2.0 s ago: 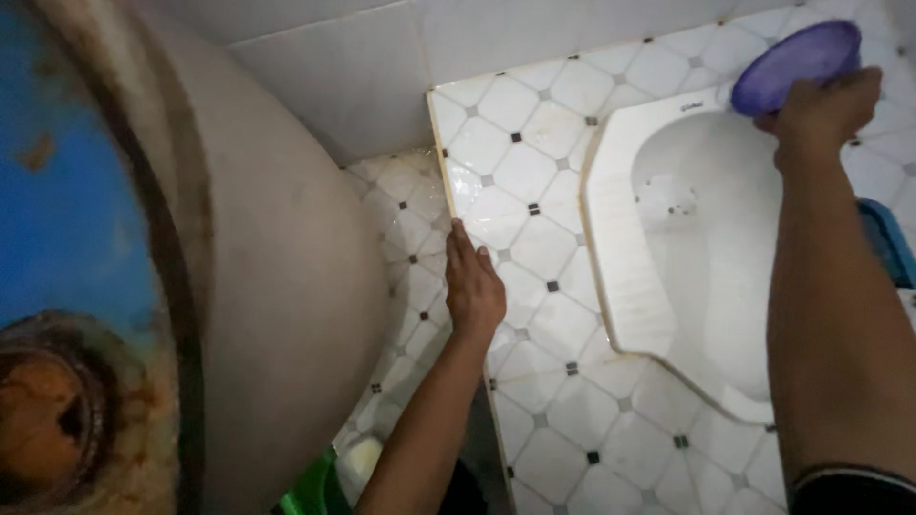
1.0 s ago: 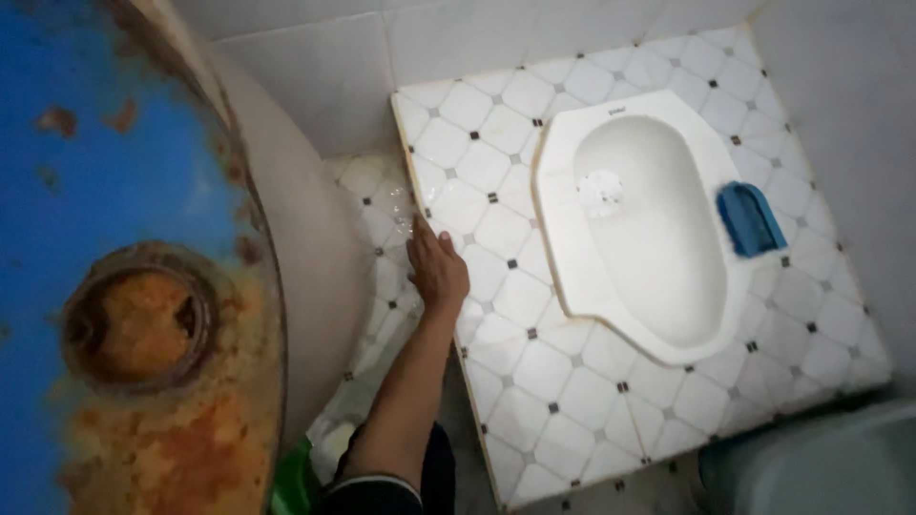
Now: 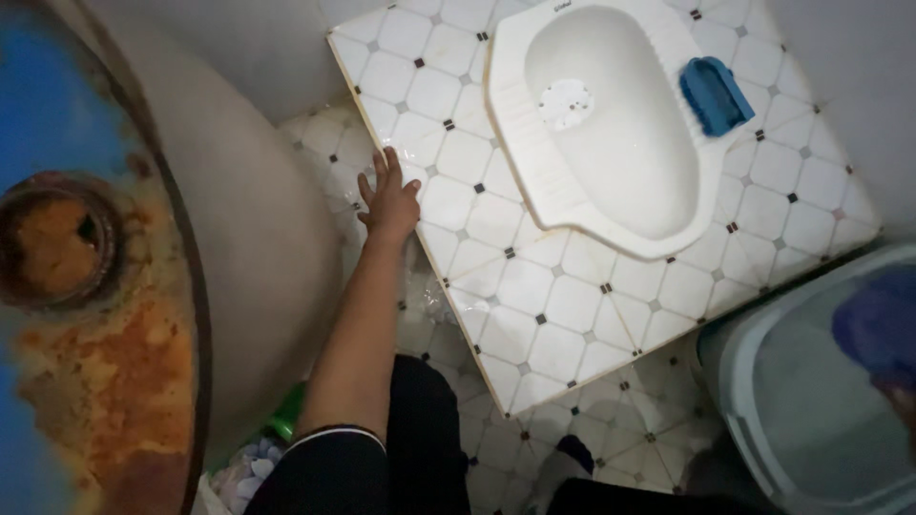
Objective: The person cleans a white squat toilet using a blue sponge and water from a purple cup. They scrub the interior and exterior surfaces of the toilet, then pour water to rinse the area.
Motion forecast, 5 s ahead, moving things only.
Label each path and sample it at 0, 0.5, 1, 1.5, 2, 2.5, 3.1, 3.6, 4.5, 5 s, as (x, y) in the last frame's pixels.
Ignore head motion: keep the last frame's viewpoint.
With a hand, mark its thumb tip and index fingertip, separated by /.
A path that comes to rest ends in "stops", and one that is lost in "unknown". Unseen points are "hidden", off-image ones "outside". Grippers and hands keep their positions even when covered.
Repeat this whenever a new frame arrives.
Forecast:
purple plastic water scoop: (879, 326) (610, 120) (518, 119) (557, 170) (602, 264) (676, 238) (593, 103) outside (824, 416) (890, 342)
right hand: (859, 378)/(866, 375) (647, 140)/(656, 131) (556, 119)/(568, 113) (596, 174)/(609, 167) (644, 270)/(657, 262) (706, 259)/(725, 257) (614, 118)/(629, 108) outside (857, 443)/(872, 449) (905, 391)/(915, 389)

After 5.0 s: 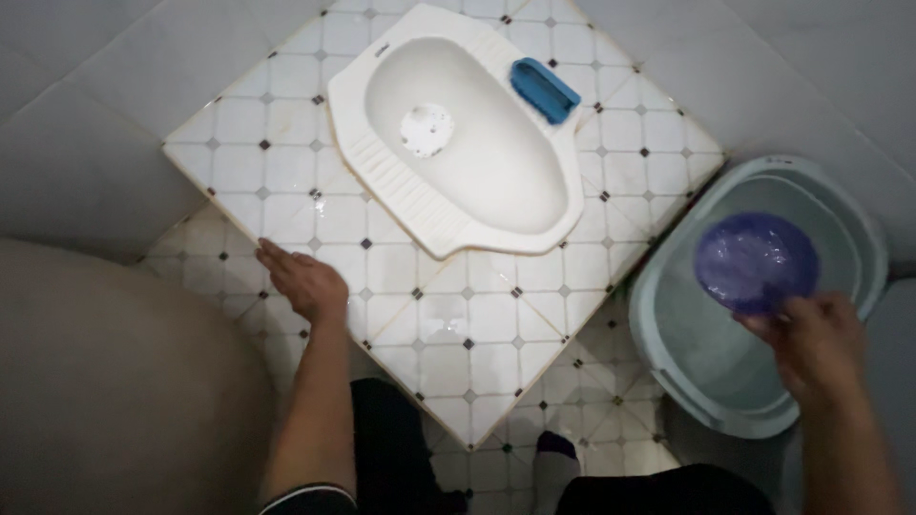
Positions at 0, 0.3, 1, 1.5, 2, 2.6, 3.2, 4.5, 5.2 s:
purple plastic water scoop: (756, 263) (595, 241) (635, 190) (541, 17) outside (300, 60) outside (745, 301) (776, 160)
right hand: (779, 304)/(789, 298) (635, 257)/(644, 256) (667, 199)/(681, 197) (580, 23)/(586, 25) outside (342, 51)/(336, 64) outside (777, 323)/(789, 323) (791, 194)/(775, 199)

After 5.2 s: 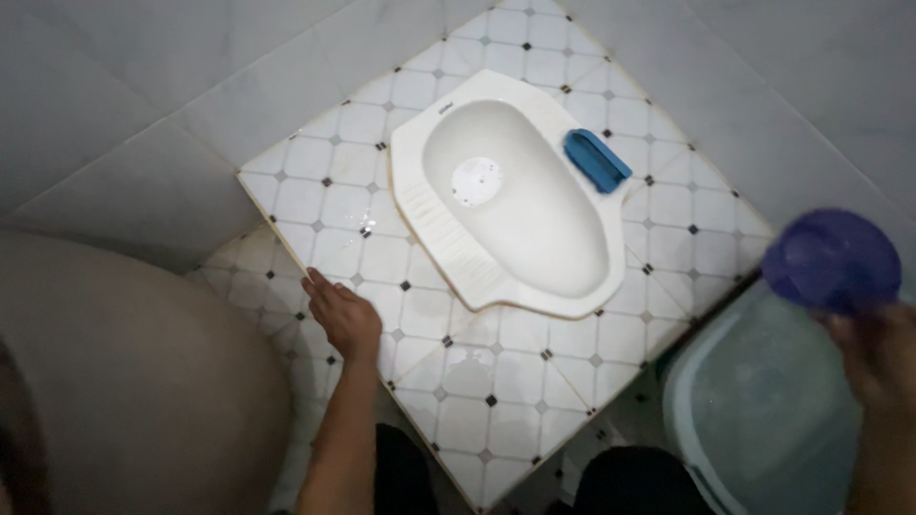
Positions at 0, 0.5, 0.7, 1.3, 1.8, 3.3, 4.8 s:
purple plastic water scoop: (832, 262) (651, 56) (555, 40) (455, 96) (468, 170) (831, 255) (719, 200)
right hand: (846, 300)/(829, 301) (677, 80)/(706, 58) (580, 50)/(599, 28) (477, 97)/(489, 80) (493, 170)/(503, 157) (838, 295)/(875, 291) (752, 222)/(776, 213)

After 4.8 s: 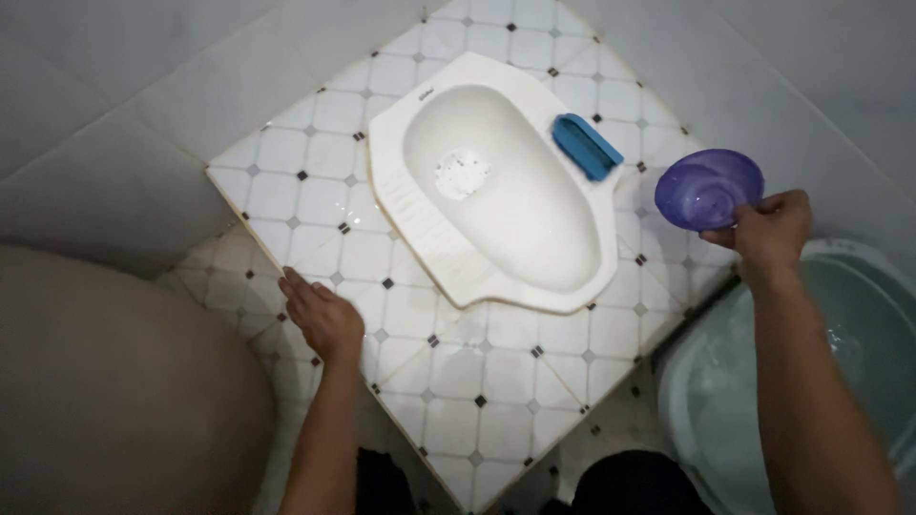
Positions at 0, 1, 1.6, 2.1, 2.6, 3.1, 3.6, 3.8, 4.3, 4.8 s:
purple plastic water scoop: (708, 189) (603, 55) (436, 38) (817, 288) (793, 349) (777, 338) (760, 359) stops
blue scrub brush: (587, 146) (587, 146) (587, 146) (587, 146) (587, 146) (587, 146) (587, 146) (587, 146) (570, 127) (518, 196)
right hand: (742, 211)/(767, 201) (638, 63)/(653, 41) (485, 43)/outside (856, 293)/(880, 285) (832, 393)/(834, 399) (818, 366)/(833, 362) (725, 279)/(753, 243) (595, 200)/(607, 153) (566, 157)/(568, 105) (513, 216)/(513, 176)

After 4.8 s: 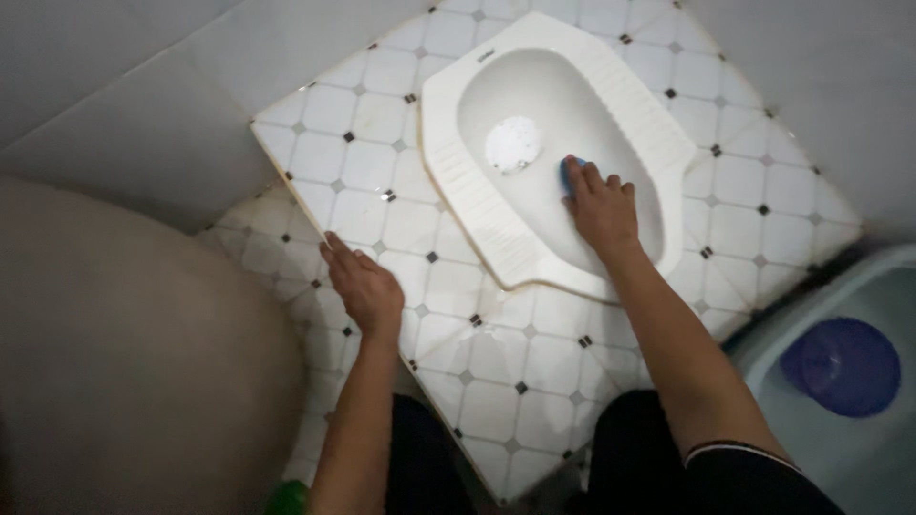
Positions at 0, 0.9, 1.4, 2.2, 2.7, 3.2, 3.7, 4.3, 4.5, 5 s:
blue scrub brush: (574, 177) (547, 220) (581, 250) (535, 205) (469, 108) (543, 58) (469, 123) (505, 78) (476, 117) (563, 189)
right hand: (567, 197)/(572, 155) (539, 223)/(547, 181) (561, 247)/(561, 204) (526, 211)/(526, 169) (462, 126)/(481, 91) (520, 57)/(546, 48) (463, 143)/(478, 133) (489, 91)/(505, 93) (468, 124)/(480, 123) (558, 202)/(569, 173)

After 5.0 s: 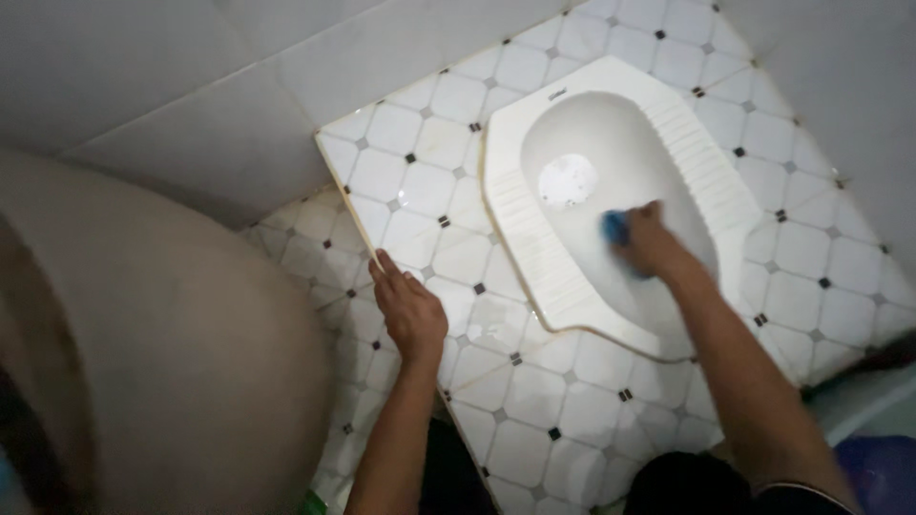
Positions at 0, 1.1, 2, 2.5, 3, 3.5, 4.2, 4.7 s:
blue scrub brush: (618, 233) (593, 181) (558, 210) (607, 138) (589, 201) (636, 304) (703, 267) (638, 112)
right hand: (612, 246)/(627, 218) (597, 188)/(603, 181) (544, 200)/(563, 198) (596, 150)/(588, 140) (584, 212)/(599, 194) (619, 297)/(633, 275) (678, 273)/(673, 258) (622, 133)/(617, 110)

